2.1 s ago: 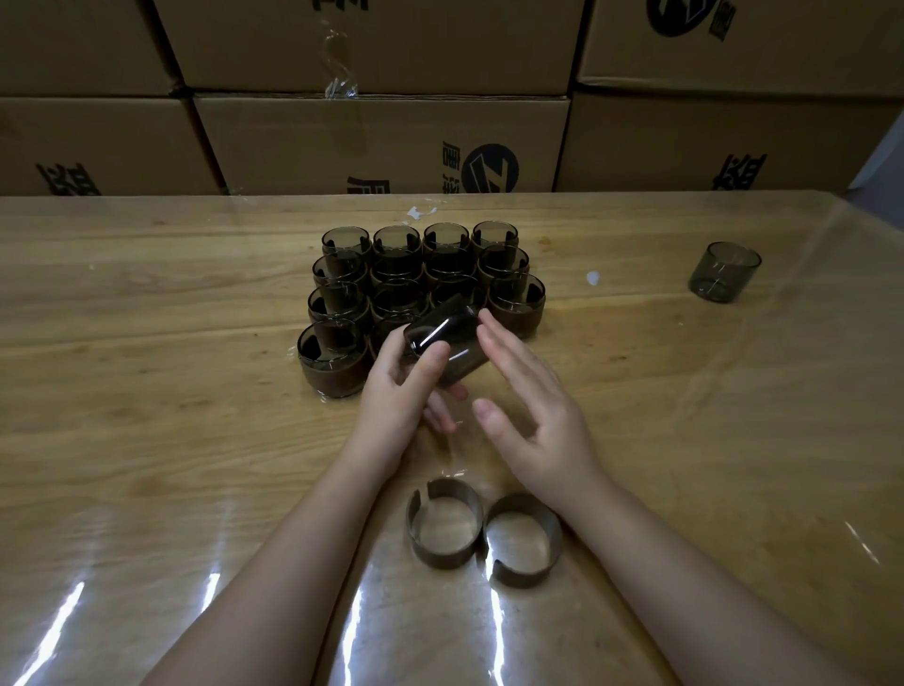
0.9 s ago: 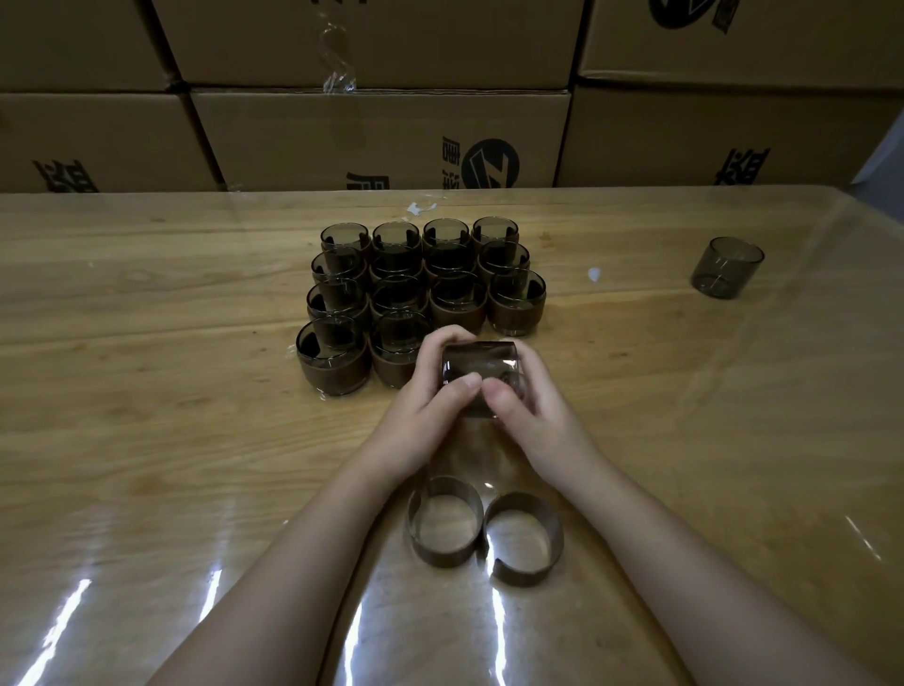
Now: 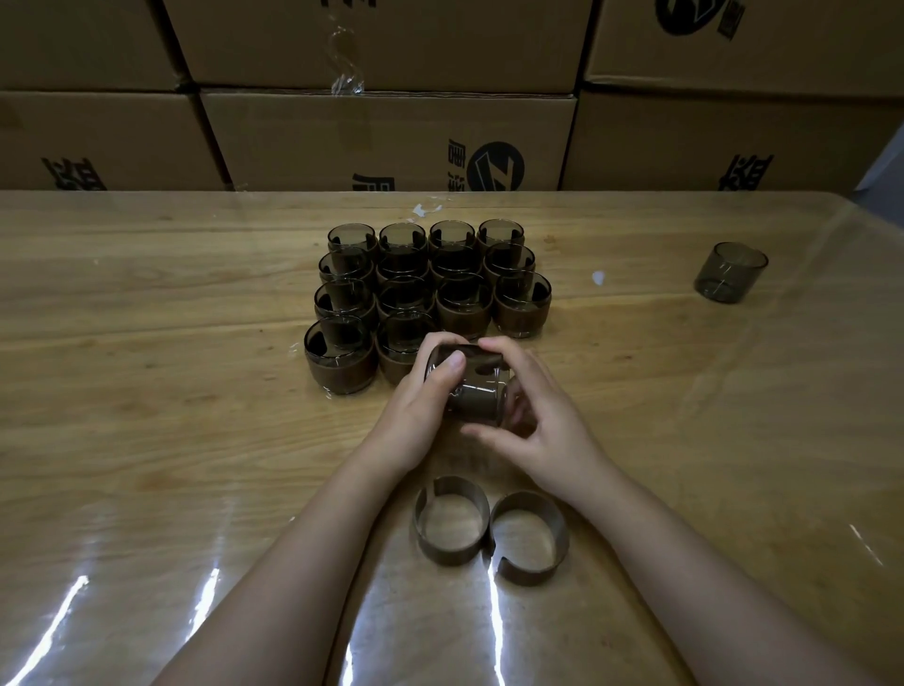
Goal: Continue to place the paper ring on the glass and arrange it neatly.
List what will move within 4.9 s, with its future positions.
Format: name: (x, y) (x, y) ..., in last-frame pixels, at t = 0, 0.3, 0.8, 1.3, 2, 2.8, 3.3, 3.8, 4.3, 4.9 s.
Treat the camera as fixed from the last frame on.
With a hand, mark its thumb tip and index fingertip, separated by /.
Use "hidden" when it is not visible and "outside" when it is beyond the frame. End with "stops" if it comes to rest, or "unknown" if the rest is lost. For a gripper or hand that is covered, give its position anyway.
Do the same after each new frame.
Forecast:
smoky glass cup: (472, 383) (472, 383) (475, 383) (491, 386) (488, 388) (476, 361) (480, 363) (452, 349) (486, 369) (497, 381)
brown paper ring: (452, 519) (452, 519) (452, 519) (452, 519) (452, 519) (452, 519) (452, 520) (527, 394) (533, 372) (523, 394)
left hand: (463, 354)/(474, 349) (454, 349)/(483, 344) (466, 349)/(482, 360) (486, 371)/(485, 351) (487, 367)/(488, 356) (492, 385)/(461, 319) (509, 399)/(473, 309) (489, 369)/(432, 288) (511, 415)/(494, 322) (511, 385)/(504, 329)
right hand: (457, 430)/(473, 336) (470, 418)/(466, 349) (459, 431)/(482, 344) (496, 388)/(496, 366) (497, 380)/(491, 319) (480, 397)/(464, 392) (450, 491)/(461, 482) (522, 370)/(503, 381) (564, 336)/(532, 336) (527, 366)/(500, 340)

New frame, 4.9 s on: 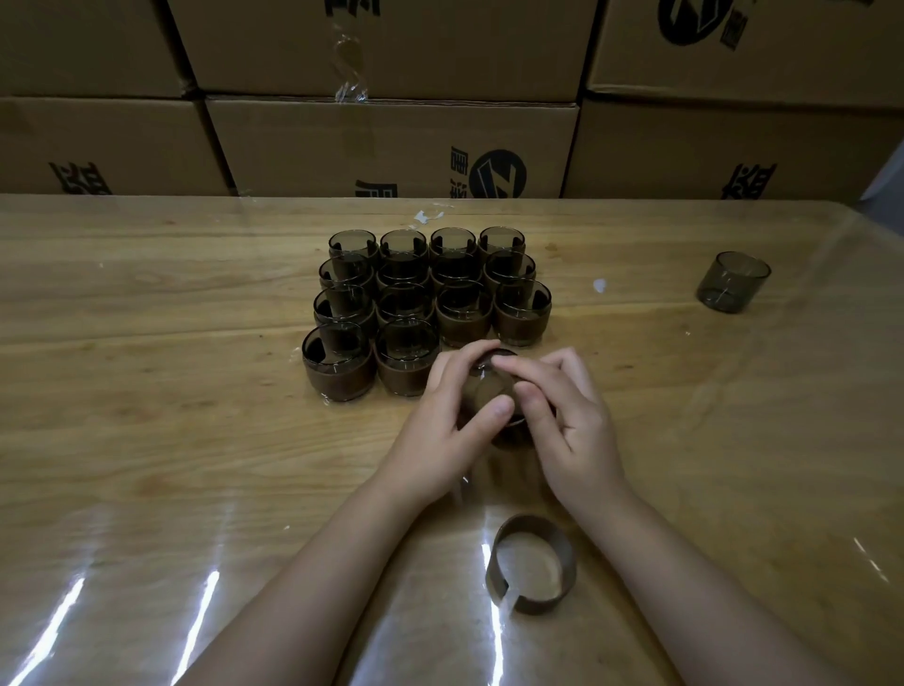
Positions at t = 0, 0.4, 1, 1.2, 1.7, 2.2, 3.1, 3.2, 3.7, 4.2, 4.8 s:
smoky glass cup: (494, 390) (494, 385) (497, 393) (498, 393) (500, 396) (493, 384) (509, 365) (509, 365) (505, 366) (502, 363) (513, 377)
brown paper ring: (520, 405) (506, 397) (504, 397) (505, 397) (505, 399) (494, 387) (509, 370) (509, 370) (505, 375) (502, 374) (513, 378)
left hand: (508, 395)/(502, 338) (498, 390)/(498, 340) (497, 383)/(506, 351) (496, 381)/(508, 350) (495, 382)/(511, 351) (471, 369)/(491, 341) (474, 357)/(493, 357) (472, 367)/(489, 361) (469, 368)/(495, 364) (464, 365)/(491, 355) (478, 375)/(502, 365)
right hand: (525, 376)/(498, 349) (520, 383)/(494, 355) (537, 368)/(496, 377) (542, 368)/(502, 383) (543, 367)/(506, 393) (530, 367)/(502, 384) (546, 361)/(512, 353) (545, 361)/(513, 350) (536, 366)/(505, 342) (537, 366)/(507, 333) (545, 355)/(532, 325)

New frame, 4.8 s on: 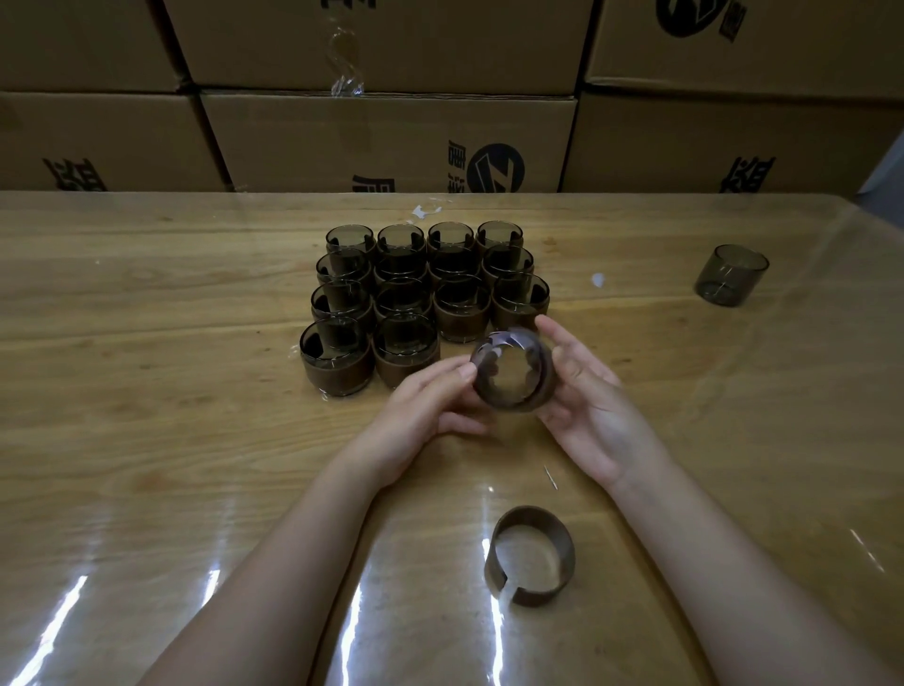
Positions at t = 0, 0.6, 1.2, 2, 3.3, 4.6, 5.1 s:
smoky glass cup: (511, 371) (482, 373) (490, 365) (487, 372) (486, 367) (453, 349) (463, 348)
brown paper ring: (511, 372) (486, 373) (491, 368) (490, 373) (489, 370) (471, 360) (474, 361)
left hand: (476, 369)/(500, 358) (471, 369)/(474, 326) (476, 382)/(473, 336) (483, 384)/(482, 343) (487, 380)/(485, 338) (539, 482)/(514, 478) (553, 493)/(522, 482)
right hand: (543, 348)/(530, 319) (480, 420)/(490, 340) (497, 390)/(508, 324) (500, 393)/(502, 338) (495, 393)/(512, 333) (470, 368)/(489, 338) (473, 371)/(493, 313)

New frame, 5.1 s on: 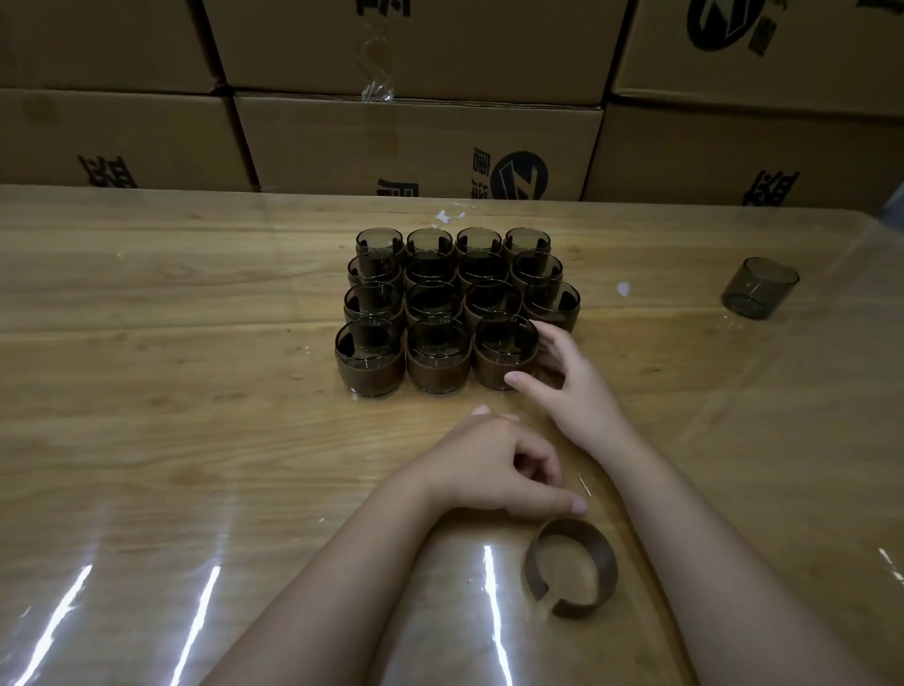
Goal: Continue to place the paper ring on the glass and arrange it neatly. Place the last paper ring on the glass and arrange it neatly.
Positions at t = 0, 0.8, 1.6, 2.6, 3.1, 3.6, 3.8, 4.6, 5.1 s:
smoky glass cup: (506, 352) (529, 334) stops
brown paper ring: (571, 567) (566, 534) (548, 436) (545, 474) stops
smoky glass cup: (760, 287) (760, 287) (769, 280) (506, 366) (505, 375) (494, 349) (511, 357) (518, 377) (506, 367)
left hand: (590, 500)/(555, 488) (559, 501)/(545, 498) (529, 410)/(524, 394) (505, 347)/(508, 353) (478, 345)/(498, 358) (503, 362)/(455, 319) (525, 383)/(482, 324) (501, 378)/(484, 339) (480, 357)/(477, 330)
right hand: (503, 376)/(524, 319) (542, 353)/(537, 343) (726, 310)/(733, 302) (537, 381)/(509, 400) (506, 422)/(519, 348) (528, 416)/(529, 350) (535, 411)/(537, 349) (541, 398)/(515, 350) (530, 402)/(496, 394)

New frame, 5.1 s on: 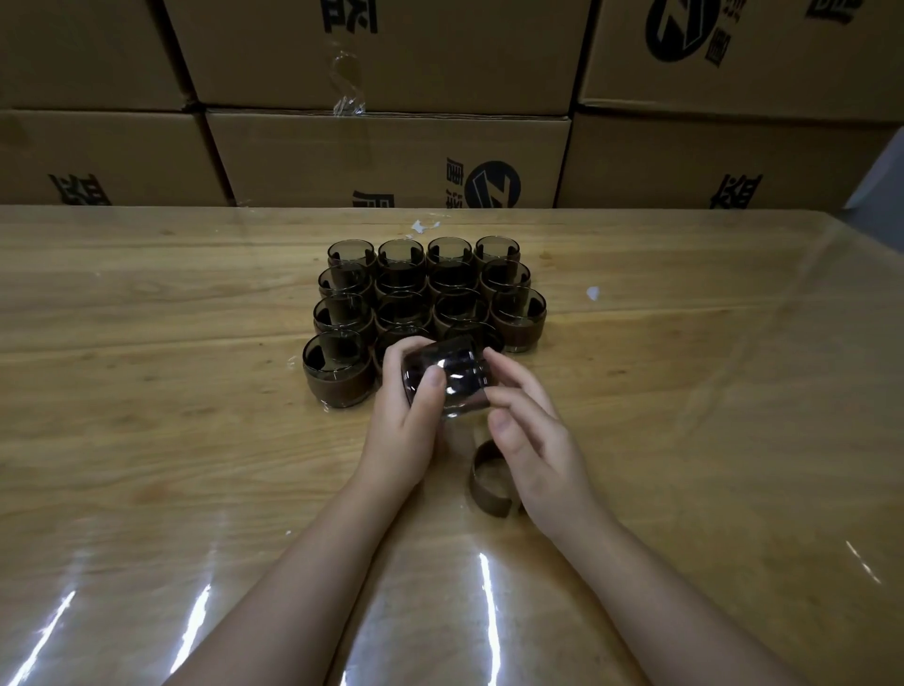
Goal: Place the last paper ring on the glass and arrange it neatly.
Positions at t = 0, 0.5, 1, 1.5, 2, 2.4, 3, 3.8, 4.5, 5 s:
brown paper ring: (497, 478) (497, 478) (497, 478) (497, 478) (497, 478) (497, 478) (497, 478) (505, 476) (542, 404) (516, 416)
smoky glass cup: (448, 376) (470, 411) (468, 401) (482, 387) (511, 359) (482, 383) (509, 377) (454, 382) (497, 421) (494, 422)
left hand: (440, 365)/(439, 339) (464, 378)/(471, 371) (444, 367)/(469, 350) (462, 365)/(465, 327) (484, 383)/(471, 323) (467, 376)/(465, 327) (519, 411)/(485, 332) (499, 404)/(450, 340) (543, 471)/(509, 374) (531, 463)/(512, 376)
right hand: (487, 408)/(459, 401) (498, 399)/(465, 382) (458, 447)/(503, 338) (464, 433)/(503, 354) (494, 399)/(531, 338) (470, 426)/(499, 357) (546, 369)/(499, 364) (491, 445)/(484, 441) (550, 374)/(525, 371) (530, 390)/(513, 394)

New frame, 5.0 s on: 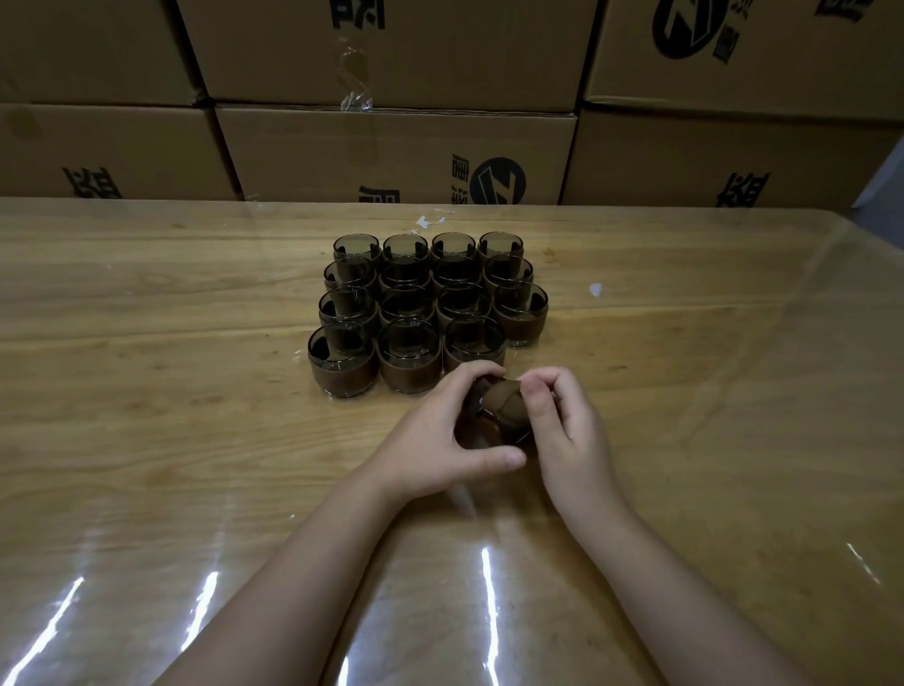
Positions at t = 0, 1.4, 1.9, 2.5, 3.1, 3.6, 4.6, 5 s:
brown paper ring: (514, 406) (515, 406) (531, 386) (533, 398) (530, 385) (478, 373) (491, 379) (492, 379)
smoky glass cup: (493, 413) (507, 407) (529, 386) (531, 398) (525, 393) (478, 374) (491, 379) (492, 380)
left hand: (529, 452)/(512, 369) (526, 425)/(504, 329) (532, 404)/(508, 379) (503, 407)/(507, 392) (512, 407)/(514, 365) (455, 348)/(509, 358) (487, 384)/(485, 345) (487, 384)/(483, 346)
right hand: (528, 381)/(512, 386) (551, 357)/(482, 371) (564, 356)/(514, 355) (554, 365)/(529, 330) (513, 399)/(521, 339) (477, 424)/(503, 337) (511, 388)/(507, 340) (514, 386)/(506, 339)

